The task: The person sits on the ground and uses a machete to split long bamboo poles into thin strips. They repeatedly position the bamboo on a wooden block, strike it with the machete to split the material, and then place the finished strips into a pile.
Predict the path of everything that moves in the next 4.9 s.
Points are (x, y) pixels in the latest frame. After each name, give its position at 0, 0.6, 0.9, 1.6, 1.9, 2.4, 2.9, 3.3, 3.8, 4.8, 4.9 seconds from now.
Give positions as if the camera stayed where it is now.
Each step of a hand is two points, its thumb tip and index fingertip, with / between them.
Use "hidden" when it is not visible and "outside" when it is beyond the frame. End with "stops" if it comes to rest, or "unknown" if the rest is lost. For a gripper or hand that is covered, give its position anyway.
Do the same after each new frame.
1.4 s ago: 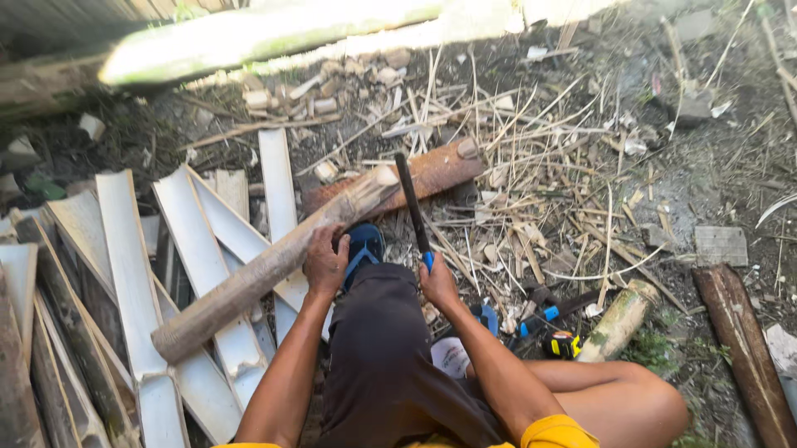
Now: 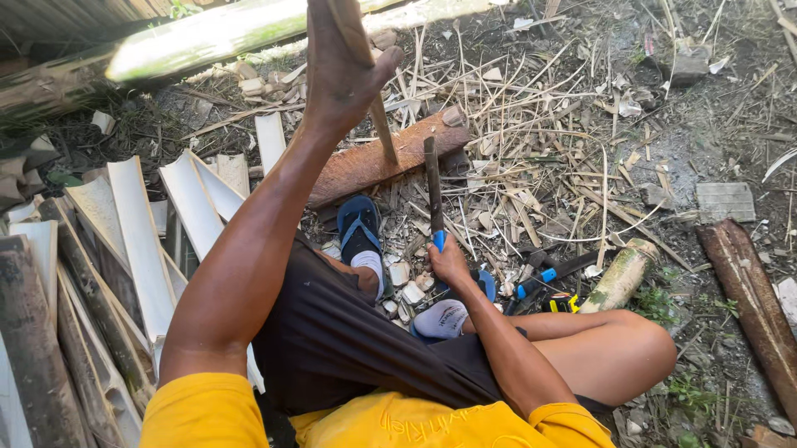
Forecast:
machete with blue handle: (433, 193) (359, 132) (332, 120) (364, 149) (368, 180) (392, 187) (378, 149) (383, 153) (380, 121) (457, 197) (468, 190)
split bamboo half with tan outer side: (367, 68) (292, 92) (284, 77) (283, 88) (299, 96) (302, 88) (326, 91) (329, 98) (317, 85) (304, 80) (312, 64)
left hand: (396, 48)/outside (274, 53)/outside (286, 55)/outside (274, 71)/outside (276, 71)/outside (272, 64)/outside (299, 74)/outside (288, 79)/(260, 5) (287, 79)/(252, 5) (268, 43)/outside (272, 27)/outside
right hand: (429, 244)/(437, 244) (376, 203)/(387, 184) (363, 203)/(374, 181) (376, 207)/(387, 196) (373, 211)/(383, 199) (398, 237)/(406, 230) (376, 179)/(388, 164) (379, 183)/(391, 168) (386, 180)/(399, 165) (433, 239)/(446, 236) (442, 233)/(455, 232)

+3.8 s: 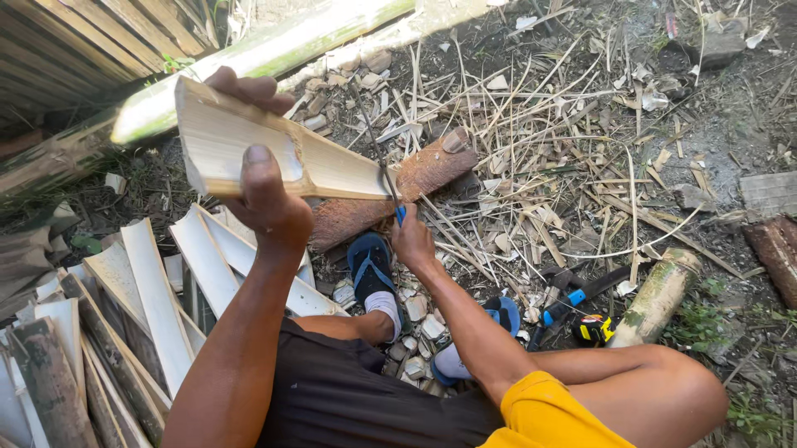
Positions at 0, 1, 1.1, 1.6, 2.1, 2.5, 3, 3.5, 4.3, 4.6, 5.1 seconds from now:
machete with blue handle: (380, 159) (465, 226) (476, 219) (375, 161) (417, 195) (396, 166) (382, 181) (415, 220) (399, 171) (382, 156) (372, 142)
split bamboo half with tan outer side: (299, 159) (284, 158) (293, 139) (313, 158) (296, 158) (293, 147) (298, 146) (292, 144) (328, 131) (334, 136) (328, 132)
left hand: (265, 160)/(227, 86) (240, 131)/(220, 54) (245, 113)/(246, 52) (244, 122)/(306, 109) (207, 135)/(281, 121) (206, 121)/(275, 106) (202, 113)/(254, 94) (226, 108)/(260, 84) (340, 113)/(269, 72) (338, 104)/(263, 66) (333, 98)/(243, 60)
right hand: (389, 219)/(401, 202) (442, 272)/(456, 267) (450, 265)/(465, 263) (418, 244)/(418, 249) (432, 238)/(433, 247) (431, 236)/(435, 242) (403, 227)/(409, 233) (429, 256)/(430, 264) (413, 226)/(411, 241) (409, 231)/(409, 242) (398, 224)/(396, 240)

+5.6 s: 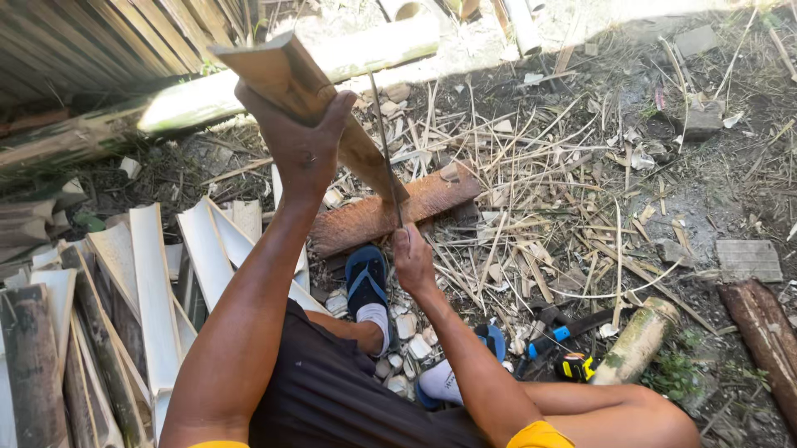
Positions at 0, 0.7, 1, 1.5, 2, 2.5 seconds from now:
machete with blue handle: (386, 156) (425, 223) (429, 235) (436, 236) (440, 142) (450, 131)
split bamboo half with tan outer side: (339, 131) (330, 137) (332, 143) (326, 161) (305, 197) (301, 208)
left hand: (348, 97)/(258, 66) (330, 106)/(242, 78) (373, 164)/(358, 120) (377, 188)/(359, 152) (380, 198)/(364, 168) (384, 203)/(366, 171)
right hand: (402, 232)/(402, 243) (432, 257)/(433, 273) (434, 279)/(429, 294) (438, 287)/(446, 283) (432, 208)/(440, 196) (436, 196)/(446, 186)

